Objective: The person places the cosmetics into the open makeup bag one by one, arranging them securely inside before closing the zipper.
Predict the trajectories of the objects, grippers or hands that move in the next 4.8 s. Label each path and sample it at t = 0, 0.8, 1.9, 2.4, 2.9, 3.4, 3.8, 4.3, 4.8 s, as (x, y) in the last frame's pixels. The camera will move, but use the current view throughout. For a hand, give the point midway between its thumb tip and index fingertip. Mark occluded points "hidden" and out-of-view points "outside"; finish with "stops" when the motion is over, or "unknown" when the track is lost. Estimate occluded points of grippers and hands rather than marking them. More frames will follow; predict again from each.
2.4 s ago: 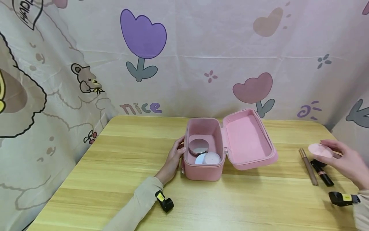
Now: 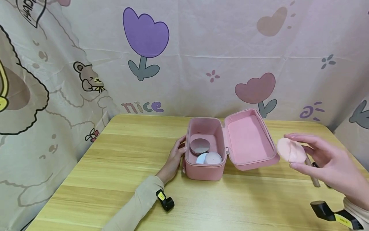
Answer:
round pink powder puff: (291, 151) (268, 166) (239, 190) (230, 188) (226, 169) (221, 146) (219, 129) (211, 117) (210, 115)
right hand: (291, 154) (269, 170) (235, 194) (225, 193) (222, 170) (219, 145) (216, 130) (208, 117) (206, 116)

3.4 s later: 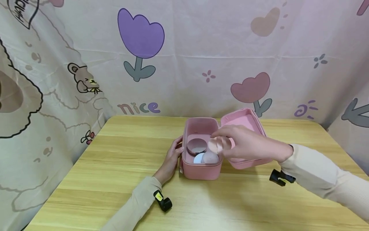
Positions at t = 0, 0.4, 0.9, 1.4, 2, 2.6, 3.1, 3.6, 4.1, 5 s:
round pink powder puff: (217, 146) (215, 128) (208, 117) (206, 115) (206, 117) (206, 138) stops
right hand: (215, 145) (212, 130) (204, 117) (203, 116) (202, 118) (201, 119) (203, 118) (211, 108) (229, 98) (251, 120)

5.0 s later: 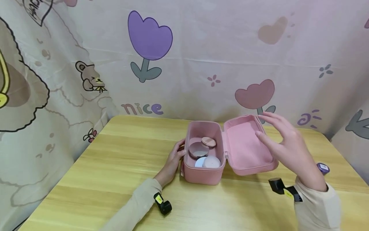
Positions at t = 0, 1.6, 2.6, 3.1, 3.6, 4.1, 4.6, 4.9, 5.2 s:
small purple jar: (323, 169) (323, 169) (323, 169) (320, 167) (322, 166) (322, 163) (321, 159) (317, 157) (314, 151)
right hand: (257, 124) (348, 134) (324, 163) (323, 164) (326, 163) (326, 161) (320, 157) (316, 155) (312, 150)

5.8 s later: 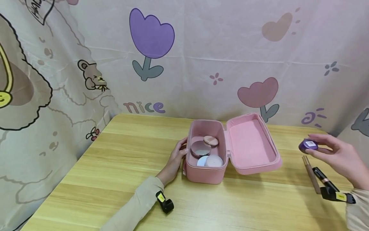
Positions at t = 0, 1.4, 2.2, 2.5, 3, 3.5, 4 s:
small purple jar: (308, 146) (281, 153) (254, 159) (247, 158) (230, 138) (224, 122) (219, 121)
right hand: (306, 145) (280, 154) (252, 162) (245, 160) (226, 139) (219, 122) (214, 120)

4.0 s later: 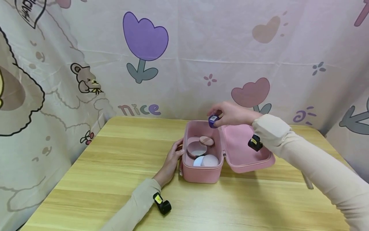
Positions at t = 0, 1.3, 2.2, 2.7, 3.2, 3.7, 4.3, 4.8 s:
small purple jar: (214, 121) (211, 121) (209, 137) stops
right hand: (209, 120) (206, 119) (205, 119) (206, 118) (210, 110) (216, 105) (227, 112) (246, 122)

